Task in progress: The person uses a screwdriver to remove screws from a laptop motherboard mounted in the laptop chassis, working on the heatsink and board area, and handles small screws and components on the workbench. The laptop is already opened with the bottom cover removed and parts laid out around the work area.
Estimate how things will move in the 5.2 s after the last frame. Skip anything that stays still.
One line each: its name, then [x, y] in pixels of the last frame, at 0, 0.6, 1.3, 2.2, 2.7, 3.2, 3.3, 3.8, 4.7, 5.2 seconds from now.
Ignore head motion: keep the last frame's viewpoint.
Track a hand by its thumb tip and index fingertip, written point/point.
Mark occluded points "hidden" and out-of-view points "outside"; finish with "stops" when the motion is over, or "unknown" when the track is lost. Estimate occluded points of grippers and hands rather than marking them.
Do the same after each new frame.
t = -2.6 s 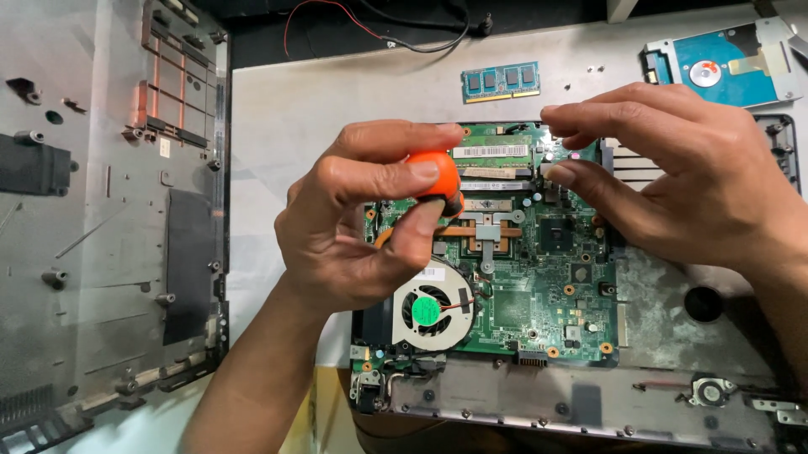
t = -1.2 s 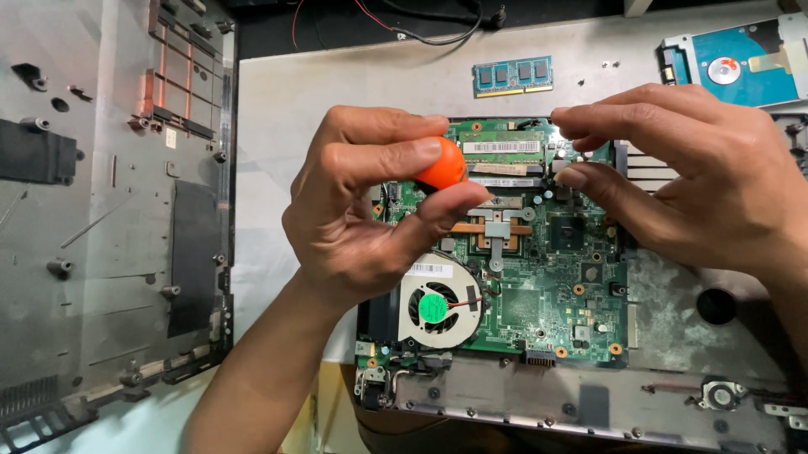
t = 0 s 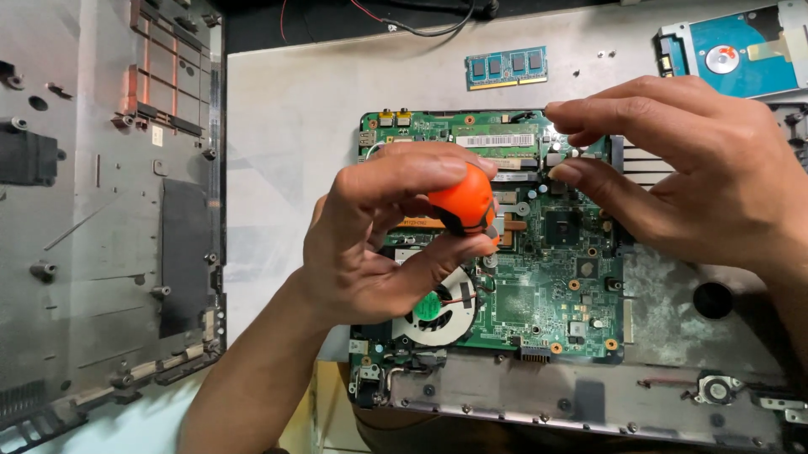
orange and black screwdriver: [465, 202] [476, 211] [482, 225] [471, 209] [484, 220] [486, 238] [487, 237] [477, 232] [478, 228] [486, 228]
left hand: [486, 252]/[444, 174] [494, 257]/[463, 184] [509, 280]/[473, 204] [468, 247]/[446, 177] [499, 278]/[486, 213] [512, 297]/[484, 220] [501, 281]/[488, 219] [482, 264]/[486, 227] [479, 260]/[478, 221] [493, 265]/[490, 224]

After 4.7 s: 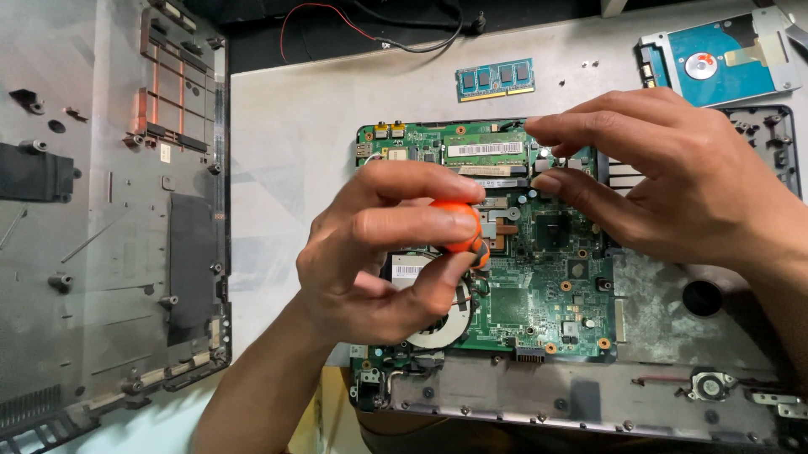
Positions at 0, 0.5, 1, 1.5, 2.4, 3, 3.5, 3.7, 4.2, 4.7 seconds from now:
orange and black screwdriver: [460, 231] [467, 231] [478, 232] [481, 236] [472, 246] [477, 239] [468, 239] [471, 233] [478, 234] [478, 231]
left hand: [464, 261]/[456, 223] [477, 265]/[468, 226] [485, 266]/[474, 227] [484, 268]/[475, 231] [489, 287]/[470, 224] [501, 292]/[487, 232] [498, 296]/[454, 223] [478, 268]/[467, 226] [484, 273]/[479, 235] [493, 270]/[477, 234]
right hand: [549, 184]/[534, 133] [548, 186]/[534, 135] [553, 214]/[529, 180] [631, 175]/[564, 182] [646, 168]/[578, 168] [638, 171]/[568, 169] [643, 168]/[573, 163] [651, 160]/[585, 150] [659, 152]/[595, 134] [655, 150]/[594, 133]

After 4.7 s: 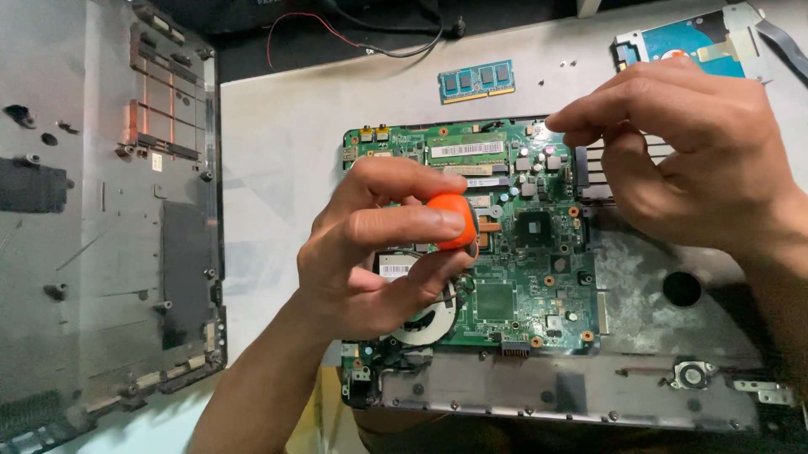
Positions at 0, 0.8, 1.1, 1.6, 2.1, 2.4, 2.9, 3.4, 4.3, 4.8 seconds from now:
orange and black screwdriver: [452, 223] [441, 239] [447, 237] [444, 237] [437, 238] [432, 240] [436, 241] [432, 237] [440, 249] [441, 245]
left hand: [470, 261]/[448, 225] [470, 295]/[446, 236] [434, 273]/[438, 232] [444, 272]/[439, 236] [446, 268]/[429, 221] [464, 288]/[428, 228] [462, 287]/[442, 241] [467, 293]/[425, 232] [471, 285]/[445, 257] [468, 303]/[442, 260]
right hand: [629, 141]/[568, 127] [619, 139]/[561, 130] [618, 139]/[560, 131] [620, 146]/[559, 133] [622, 148]/[556, 134] [620, 151]/[555, 134] [617, 150]/[553, 137] [618, 150]/[554, 139] [620, 154]/[554, 143] [616, 154]/[552, 146]

